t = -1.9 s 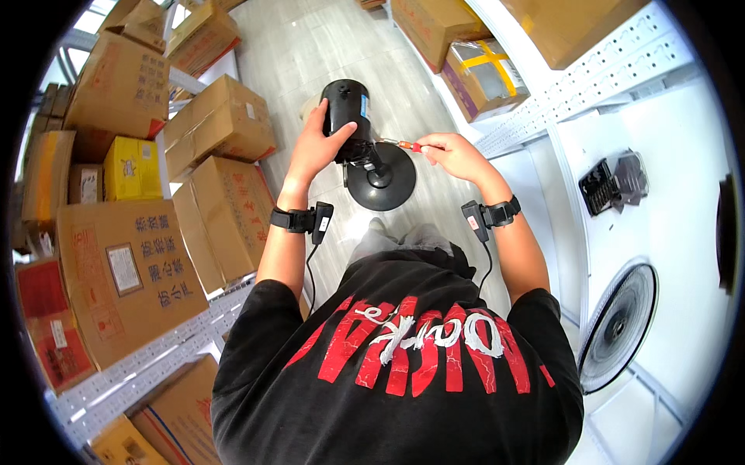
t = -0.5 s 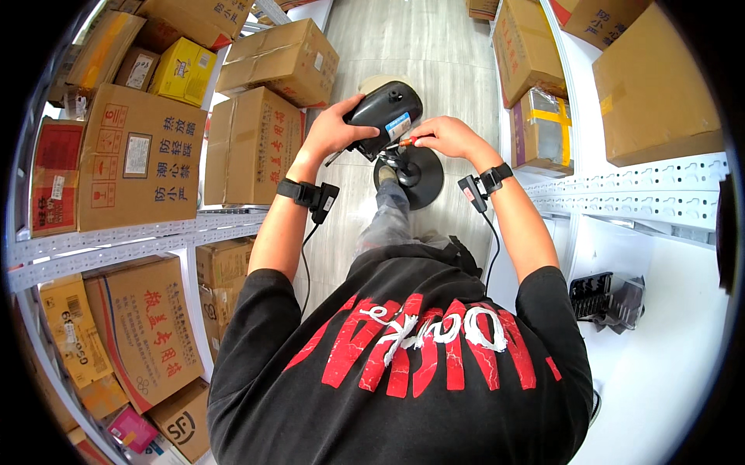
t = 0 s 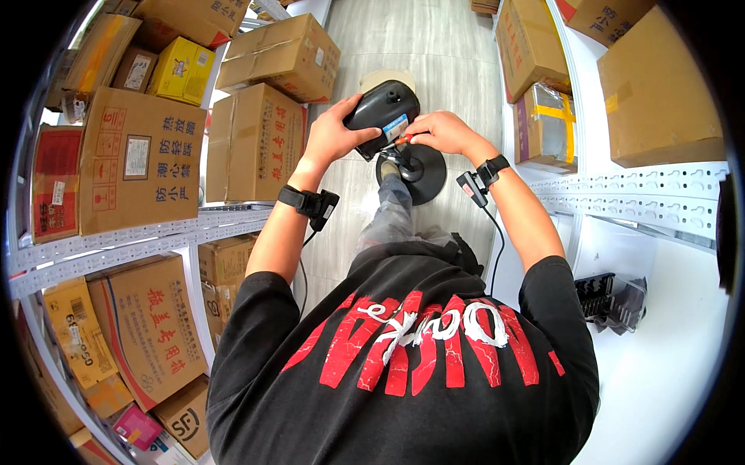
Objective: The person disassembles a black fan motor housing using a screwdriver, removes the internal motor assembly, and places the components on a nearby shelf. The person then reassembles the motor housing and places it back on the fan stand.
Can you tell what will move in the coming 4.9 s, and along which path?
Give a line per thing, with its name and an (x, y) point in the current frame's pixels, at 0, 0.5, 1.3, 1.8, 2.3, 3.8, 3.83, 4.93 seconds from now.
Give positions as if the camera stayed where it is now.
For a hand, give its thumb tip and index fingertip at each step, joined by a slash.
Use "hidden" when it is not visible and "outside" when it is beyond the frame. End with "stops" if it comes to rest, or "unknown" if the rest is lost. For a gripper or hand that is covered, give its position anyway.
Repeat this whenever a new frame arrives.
black pedestal fan with bare motor housing: (383, 114) (383, 116) (383, 117) (382, 113) (382, 121) (378, 132) (378, 133) (380, 120)
red-handled screwdriver: (407, 138) (403, 141) (402, 151) (402, 154) (397, 166) stops
left hand: (375, 133)/(359, 95) (378, 133)/(361, 96) (379, 131)/(359, 97) (377, 131)/(356, 94) (359, 148)/(354, 103) (359, 160)/(338, 140) (359, 160)/(339, 141) (363, 143)/(338, 130)
right hand: (414, 141)/(408, 136) (408, 145)/(407, 139) (409, 156)/(406, 149) (410, 161)/(409, 152) (400, 173)/(409, 170) (400, 178)/(403, 171) stops

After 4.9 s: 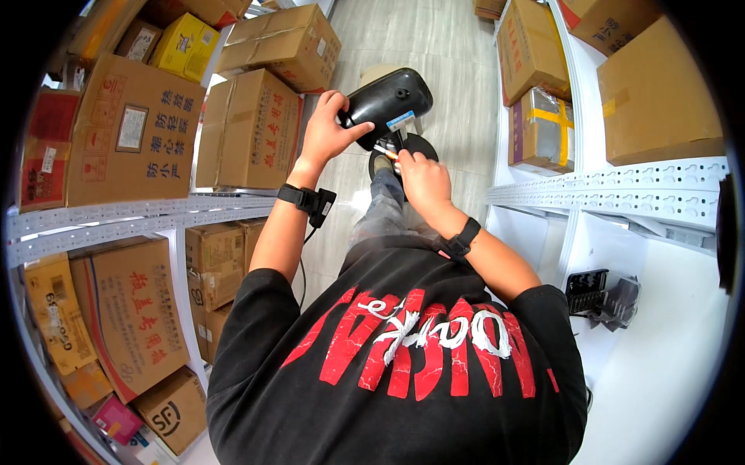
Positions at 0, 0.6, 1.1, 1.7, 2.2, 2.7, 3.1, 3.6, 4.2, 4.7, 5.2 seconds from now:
black pedestal fan with bare motor housing: (388, 105) (389, 91) (394, 79) (392, 84) (394, 89) (393, 91) (396, 94) (394, 95) stops
red-handled screwdriver: (397, 157) (413, 142) (415, 124) (407, 128) (406, 140) (404, 141) (411, 140) (408, 138) (398, 139) (436, 152) (397, 134)
left hand: (369, 126)/(345, 112) (366, 103)/(340, 96) (381, 75)/(352, 75) (379, 79)/(354, 76) (380, 89)/(364, 90) (381, 91)/(367, 91) (377, 93)/(362, 84) (373, 93)/(366, 83) (374, 94)/(361, 83) (368, 84)/(355, 84) (339, 101)/(350, 103)
right hand: (399, 167)/(406, 163) (418, 147)/(419, 144) (419, 129)/(417, 121) (410, 133)/(408, 126) (397, 142)/(399, 136) (399, 144)/(403, 141) (405, 143)/(407, 139) (403, 139)/(410, 141) (396, 141)/(404, 146) (425, 154)/(440, 159) (378, 136)/(395, 134)

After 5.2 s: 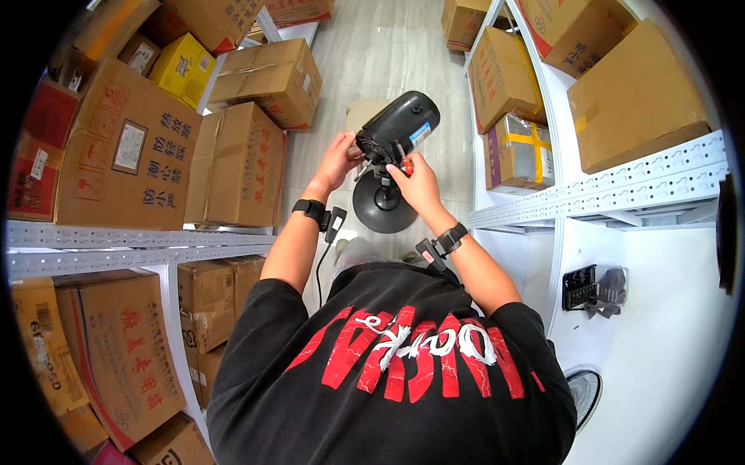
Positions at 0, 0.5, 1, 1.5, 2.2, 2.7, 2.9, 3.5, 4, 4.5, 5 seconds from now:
black pedestal fan with bare motor housing: (399, 127) (410, 141) (413, 142) (413, 147) (409, 137) (409, 129) (407, 129) (412, 140) (418, 124) (421, 117) (424, 127)
red-handled screwdriver: (407, 164) (427, 182) (419, 179) (398, 189) (432, 160) (437, 151) (433, 152) (435, 182) (435, 171) (444, 151) (435, 179)
left hand: (351, 132)/(359, 135) (388, 134)/(376, 146) (393, 128)/(382, 142) (394, 159)/(384, 142) (388, 147)/(383, 135) (390, 139)/(384, 130) (393, 136)/(381, 130) (368, 132)/(372, 134) (389, 130)/(394, 144) (391, 138)/(398, 138) (405, 162)/(401, 152)
right hand: (391, 166)/(406, 164) (409, 172)/(423, 187) (402, 170)/(416, 185) (386, 186)/(399, 188) (415, 129)/(444, 144) (419, 118)/(440, 131) (418, 118)/(439, 131) (432, 146)/(433, 159) (432, 140)/(432, 159) (441, 118)/(435, 139) (441, 135)/(433, 158)

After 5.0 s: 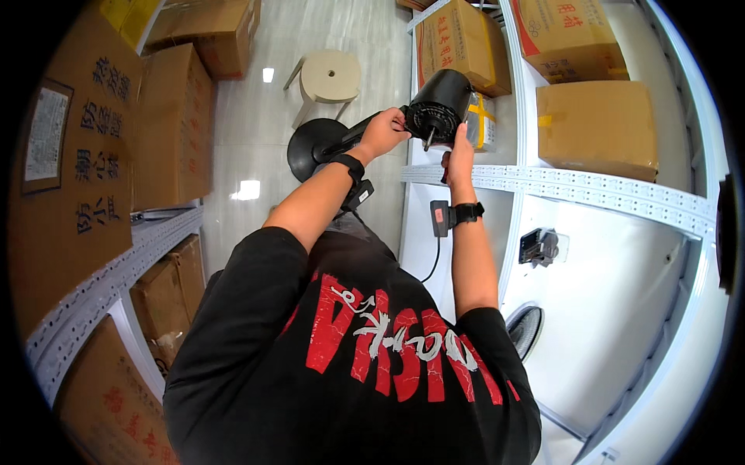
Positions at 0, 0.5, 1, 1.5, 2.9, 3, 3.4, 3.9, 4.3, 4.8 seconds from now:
black pedestal fan with bare motor housing: (439, 107) (439, 112) (437, 116) (433, 114) (437, 116) (439, 118) (434, 116) (424, 95) (426, 88) (427, 98)
red-handled screwdriver: (448, 162) (443, 167) (439, 172) (439, 174) (457, 211) (455, 208) (449, 179) (465, 149) (470, 137) (420, 160)
left hand: (408, 136)/(403, 124) (412, 139)/(406, 119) (412, 140)/(405, 124) (411, 131)/(395, 128) (401, 147)/(402, 135) (401, 152)/(405, 137) (398, 159)/(407, 142) (402, 120)/(424, 100) (433, 129)/(462, 93) (435, 122)/(438, 82)
right hand: (463, 122)/(446, 140) (464, 129)/(441, 148) (457, 132)/(436, 153) (455, 131)/(432, 149) (464, 190)/(450, 186) (454, 185)/(449, 180) (436, 171)/(436, 176) (456, 142)/(463, 148) (460, 128)/(465, 134) (422, 156)/(418, 158)

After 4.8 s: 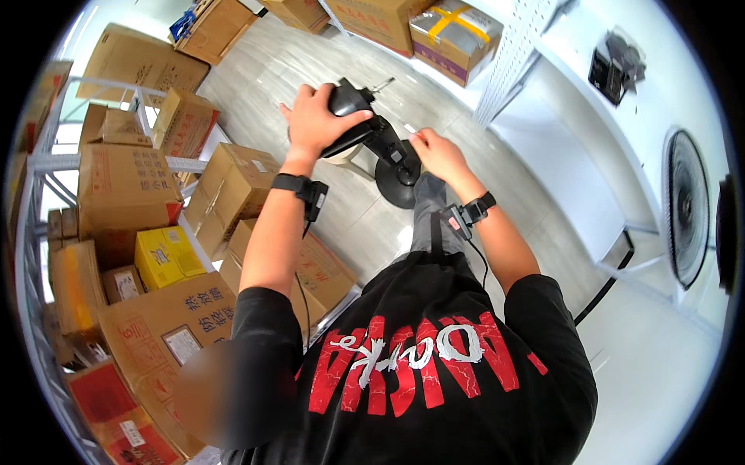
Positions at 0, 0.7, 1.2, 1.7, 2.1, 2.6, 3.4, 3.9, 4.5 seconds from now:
black pedestal fan with bare motor housing: (341, 113) (343, 123) (342, 122) (350, 126) (349, 126) (344, 122) (352, 123) (369, 108) (376, 110)
red-handled screwdriver: (418, 137) (379, 145) (412, 141) (403, 140) (397, 139) (389, 138) (388, 151) (391, 158) (424, 150)
left hand: (367, 116)/(334, 91) (349, 130)/(326, 100) (346, 134)/(325, 105) (357, 144)/(332, 104) (357, 146)/(331, 105) (333, 151)/(333, 107) (347, 159)/(359, 129) (350, 152)/(357, 131) (364, 140)/(345, 142)
right hand: (410, 136)/(418, 136) (378, 148)/(381, 148) (395, 146)/(411, 146) (362, 154)/(369, 115) (362, 153)/(370, 120) (374, 145)/(374, 129) (370, 162)/(380, 145) (381, 167)/(387, 153) (405, 156)/(397, 148)

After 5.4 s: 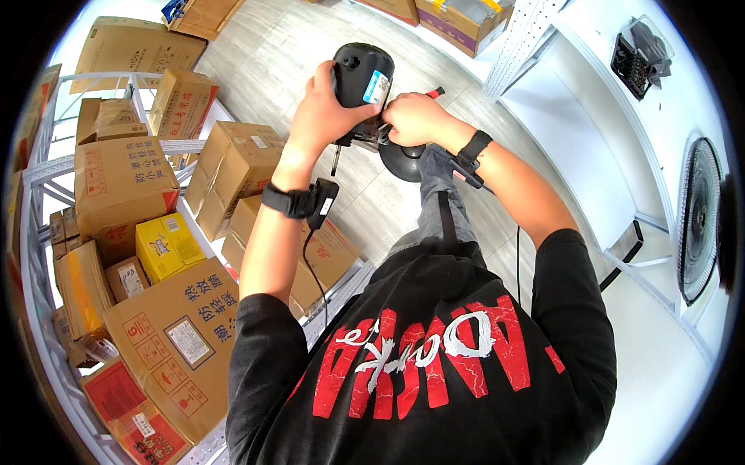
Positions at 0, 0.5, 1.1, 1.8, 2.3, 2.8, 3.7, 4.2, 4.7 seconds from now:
red-handled screwdriver: (413, 107) (408, 107) (398, 135) (403, 108) (404, 103) (403, 106) (400, 140) (399, 125) (384, 136)
right hand: (396, 129)/(395, 123) (392, 128)/(392, 123) (393, 142)/(396, 136) (390, 128)/(388, 124) (389, 123)/(390, 123) (389, 125)/(391, 126) (387, 145)/(393, 146) (390, 136)/(387, 131) (376, 146)/(383, 141)

